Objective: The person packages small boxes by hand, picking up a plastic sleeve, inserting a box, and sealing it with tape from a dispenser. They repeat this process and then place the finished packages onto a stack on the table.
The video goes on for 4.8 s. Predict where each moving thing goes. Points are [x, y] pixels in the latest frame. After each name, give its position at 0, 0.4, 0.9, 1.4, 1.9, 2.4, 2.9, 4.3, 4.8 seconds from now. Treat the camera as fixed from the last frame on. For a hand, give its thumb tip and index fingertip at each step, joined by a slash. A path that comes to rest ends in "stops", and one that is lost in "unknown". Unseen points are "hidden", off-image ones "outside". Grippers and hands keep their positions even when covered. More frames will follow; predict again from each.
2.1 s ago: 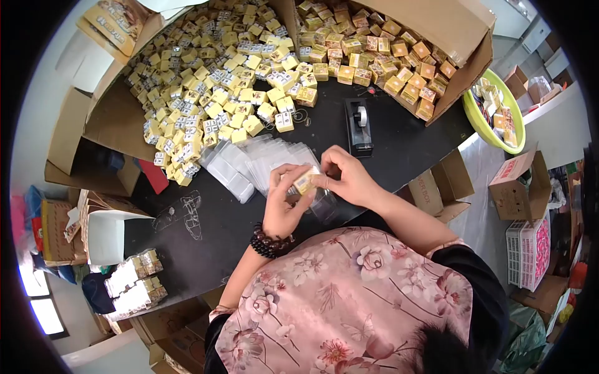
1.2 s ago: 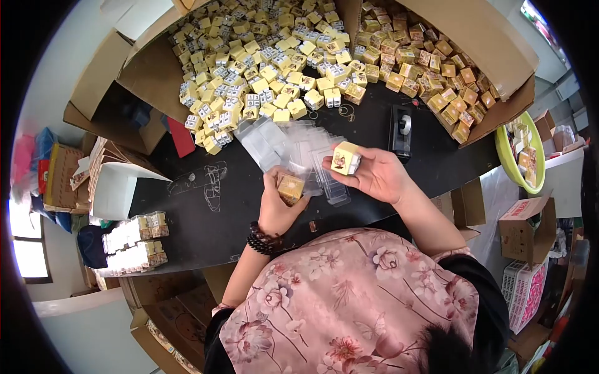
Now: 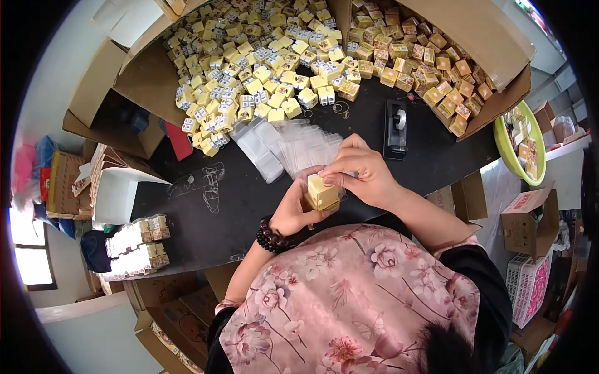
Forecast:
clear plastic sleeve: [322, 191] [324, 200] [334, 201] [345, 203] [389, 178] [389, 177] [381, 166] [170, 241] [170, 241]
small orange box: [320, 202] [328, 213] [334, 219] [343, 219] [384, 188] [385, 188] [378, 175] [172, 247] [172, 247]
small yellow box: [323, 189] [323, 192] [336, 192] [353, 196] [397, 171] [396, 171] [390, 163] [169, 235] [169, 235]
clear plastic sleeve: hidden hidden hidden hidden hidden hidden hidden [326, 161] [306, 176]
left hand: [327, 217]/[324, 170] [308, 182]/[327, 170] [335, 208]/[337, 178] [341, 182]/[357, 175] [393, 166]/[397, 149] [393, 165]/[396, 151] [390, 172]/[392, 143] [225, 197]/[216, 190] [305, 186]/[292, 175]
right hand: [328, 185]/[323, 176] [332, 194]/[326, 176] [337, 188]/[335, 182] [363, 193]/[354, 183] [406, 146]/[403, 147] [407, 164]/[405, 167] [396, 171]/[395, 184] [339, 145]/[339, 142] [325, 165]/[321, 163]

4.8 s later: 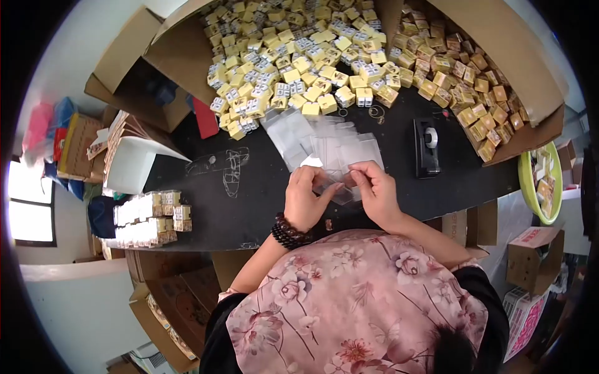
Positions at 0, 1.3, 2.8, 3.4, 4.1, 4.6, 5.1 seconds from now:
clear plastic sleeve: [337, 178] [323, 182] [322, 183] [343, 210] [349, 200] [323, 180] [310, 158]
small orange box: hidden [347, 177] [354, 156] [346, 195] [349, 190] [311, 171] [306, 183]
small yellow box: [364, 97] [364, 97] [364, 97] [364, 97] [364, 97] [364, 95] [359, 138]
left hand: [334, 188]/[323, 174] [344, 195]/[323, 148] [337, 189]/[340, 174] [339, 204]/[337, 175] [345, 201]/[340, 170] [305, 173]/[302, 166] [308, 183]/[298, 163]
right hand: [358, 170]/[354, 167] [364, 187]/[347, 167] [361, 174]/[364, 146] [355, 197]/[350, 180] [358, 179]/[353, 174] [363, 105]/[363, 88] [365, 136]/[361, 126]

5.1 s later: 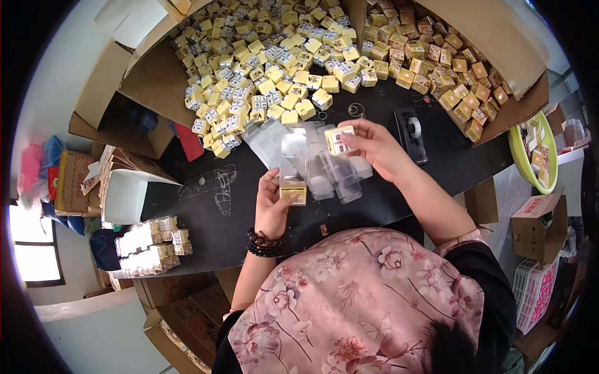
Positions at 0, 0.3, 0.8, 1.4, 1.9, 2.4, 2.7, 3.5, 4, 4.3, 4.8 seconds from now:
clear plastic sleeve: [293, 168] [313, 183] [336, 179] [338, 199] [341, 201] [340, 197] [341, 194] [347, 209] [367, 209] [387, 186] [401, 175]
small orange box: [293, 194] [312, 187] [320, 181] [335, 211] [338, 212] [337, 208] [344, 208] [348, 225] [364, 225] [383, 199] [396, 187]
small yellow box: [340, 140] [353, 174] [344, 181] [344, 204] [347, 203] [345, 198] [343, 195] [353, 203] [380, 203] [402, 180] [415, 170]
left hand: [294, 194]/[282, 175] [324, 192]/[301, 175] [320, 188]/[318, 161] [349, 224]/[342, 175] [347, 225]/[343, 175] [346, 220]/[340, 171] [345, 221]/[338, 171] [346, 214]/[350, 183] [365, 205]/[368, 184] [389, 164]/[398, 160] [407, 154]/[413, 155]
right hand: [343, 138]/[339, 128] [350, 174]/[346, 147] [348, 179]/[344, 169] [354, 199]/[350, 195] [358, 192]/[355, 189] [356, 192]/[352, 184] [355, 188]/[349, 172] [356, 200]/[362, 193] [379, 195]/[368, 187] [431, 157]/[431, 150] [421, 172]/[419, 173]

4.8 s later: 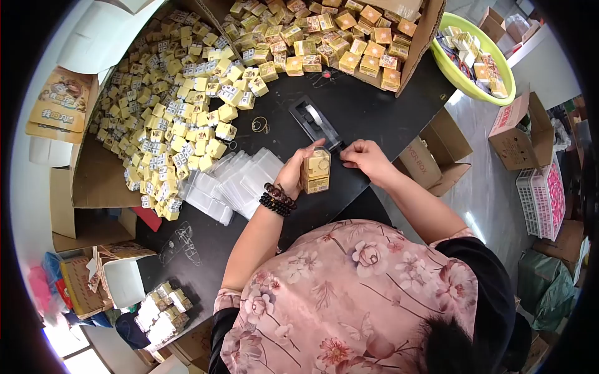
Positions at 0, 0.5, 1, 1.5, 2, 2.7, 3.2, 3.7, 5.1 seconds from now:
clear plastic sleeve: [316, 170] [319, 174] [316, 166] [318, 166] [317, 166] [303, 166] [279, 185] [195, 301] [182, 312]
small orange box: [316, 184] [317, 188] [316, 181] [321, 179] [321, 179] [312, 176] [288, 192] [198, 307] [185, 316]
small yellow box: [317, 165] [320, 168] [314, 162] [318, 159] [315, 158] [297, 157] [274, 175] [195, 299] [178, 307]
left hand: [310, 149]/[324, 142] [313, 156]/[319, 145] [318, 164]/[313, 139] [305, 142]/[323, 138] [302, 142]/[323, 138] [274, 149]/[303, 141] [248, 182]/[280, 169] [193, 298]/[184, 304] [162, 266]/[154, 272]
right hand: [341, 155]/[341, 156] [347, 161]/[345, 163] [324, 163]/[334, 180] [335, 133]/[338, 131] [329, 138]/[333, 139] [325, 177]/[325, 179] [300, 196]/[314, 193] [268, 210]/[273, 206] [277, 182]/[276, 165]

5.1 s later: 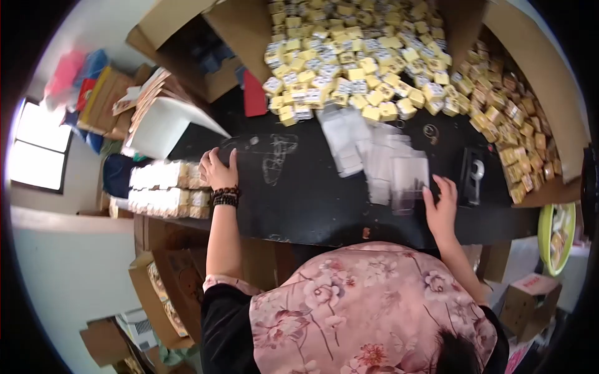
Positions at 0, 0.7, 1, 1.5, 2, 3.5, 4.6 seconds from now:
clear plastic sleeve: [410, 182] [413, 181] [420, 182] [415, 220] [412, 232] [381, 196] [404, 211]
small orange box: hidden hidden hidden hidden hidden [421, 185] [411, 202]
left hand: [233, 152]/[217, 150] [406, 190]/[403, 159] [408, 192]/[409, 153] [415, 203]/[415, 199] [407, 247]/[414, 247] [396, 208]/[402, 191] [404, 212]/[401, 184]
right hand: [427, 190]/[437, 178] [415, 177]/[431, 165] [432, 173]/[435, 167] [425, 208]/[418, 194] [501, 170]/[510, 164] [425, 200]/[432, 176] [413, 202]/[412, 193]

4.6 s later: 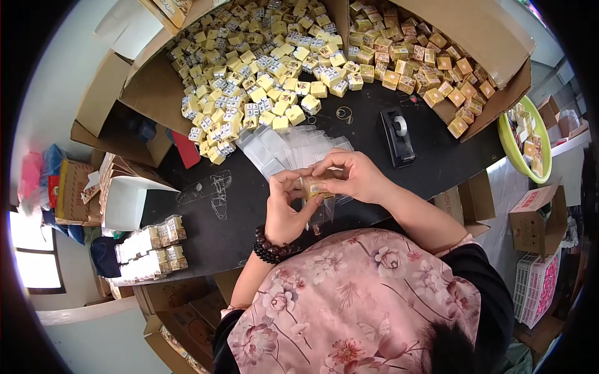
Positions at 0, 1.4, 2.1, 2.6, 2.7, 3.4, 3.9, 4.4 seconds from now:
clear plastic sleeve: [319, 196] [286, 191] [309, 188] [320, 195] [326, 203] [341, 202] [368, 186] [388, 171]
small orange box: [318, 186] [286, 197] [303, 200] [328, 208] [333, 217] [341, 218] [365, 200] [383, 182]
small yellow box: [311, 104] [325, 153] [310, 183] [318, 189] [323, 196] [341, 193] [369, 181] [390, 167]
left hand: [319, 197]/[299, 175] [301, 209]/[286, 183] [324, 204]/[303, 171] [306, 196]/[317, 174] [300, 186]/[323, 175] [347, 205]/[343, 177] [367, 168]/[375, 164] [395, 152]/[398, 150]
right hand: [320, 186]/[316, 178] [332, 135]/[324, 136] [331, 183]/[331, 182] [329, 193]/[325, 180] [331, 197]/[325, 184] [345, 188]/[339, 181] [401, 170]/[395, 159] [413, 165]/[411, 166]

